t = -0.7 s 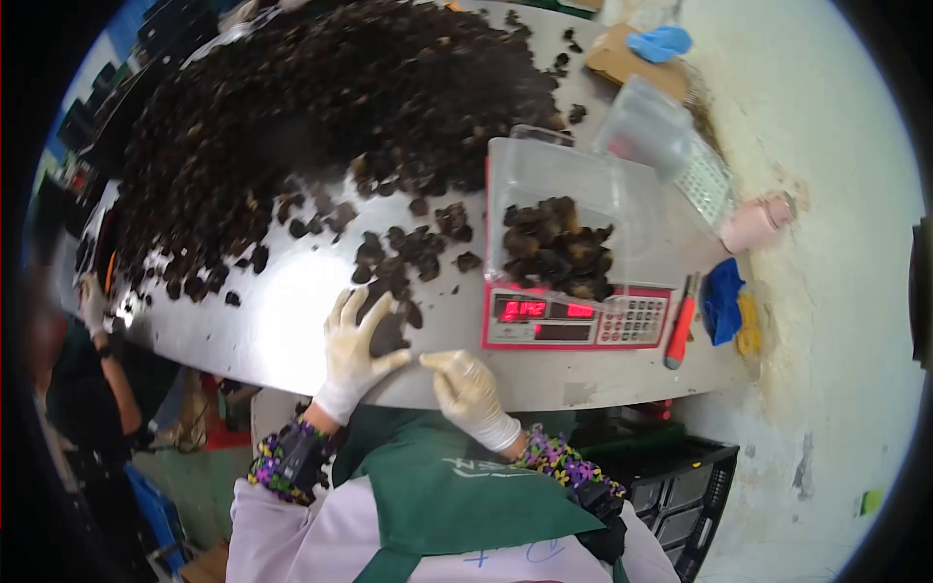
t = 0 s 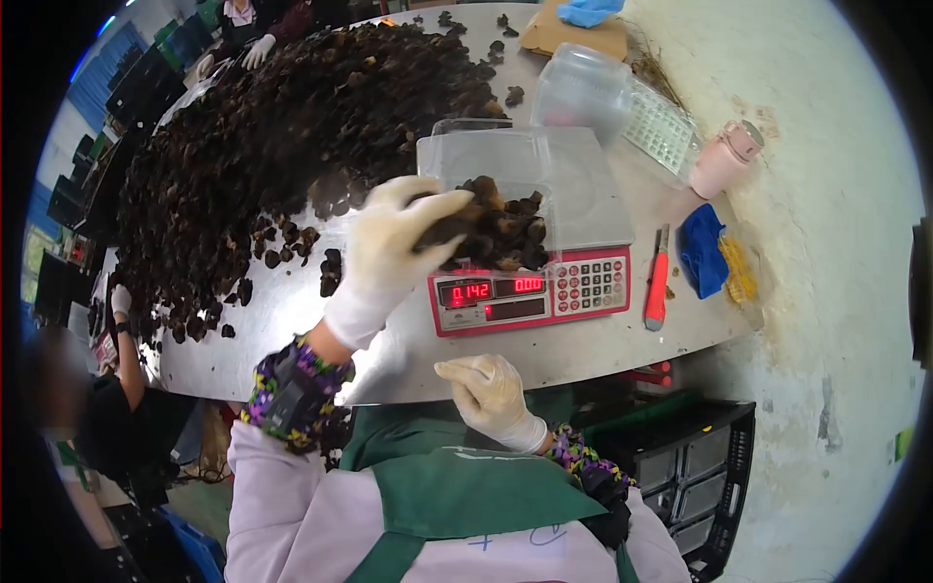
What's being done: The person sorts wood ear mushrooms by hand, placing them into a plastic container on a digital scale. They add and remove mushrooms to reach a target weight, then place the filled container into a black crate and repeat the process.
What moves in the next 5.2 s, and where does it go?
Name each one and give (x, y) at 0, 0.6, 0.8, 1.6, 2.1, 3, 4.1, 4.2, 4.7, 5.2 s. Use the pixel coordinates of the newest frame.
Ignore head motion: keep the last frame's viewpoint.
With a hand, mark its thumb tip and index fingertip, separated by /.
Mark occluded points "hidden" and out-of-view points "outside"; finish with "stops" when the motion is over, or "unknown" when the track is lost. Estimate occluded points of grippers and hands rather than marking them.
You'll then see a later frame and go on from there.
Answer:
clear plastic clamshell container: (488, 207) (488, 207) (488, 207) (488, 207) (488, 207) (488, 207) (488, 207) (488, 207) (485, 206) (499, 225)
handful of dark wood ear mushrooms: (445, 223) (480, 219) (480, 219) hidden hidden hidden hidden hidden hidden hidden
left hand: (445, 236)/(457, 198) (398, 189)/(390, 192) (336, 247)/(326, 240) (478, 263)/(474, 252) (356, 275)/(362, 266) (474, 223)/(477, 211) (314, 266)/(318, 260) (327, 267)/(334, 260) (425, 252)/(422, 231) (430, 267)/(433, 246)
right hand: (453, 382)/(442, 369) (542, 360)/(534, 350) (515, 361)/(506, 351) (448, 369)/(437, 358) (496, 366)/(486, 351) (563, 332)/(548, 315) (568, 330)/(559, 315) (580, 323)/(571, 308) (572, 138)/(545, 144) (563, 274)/(561, 277)

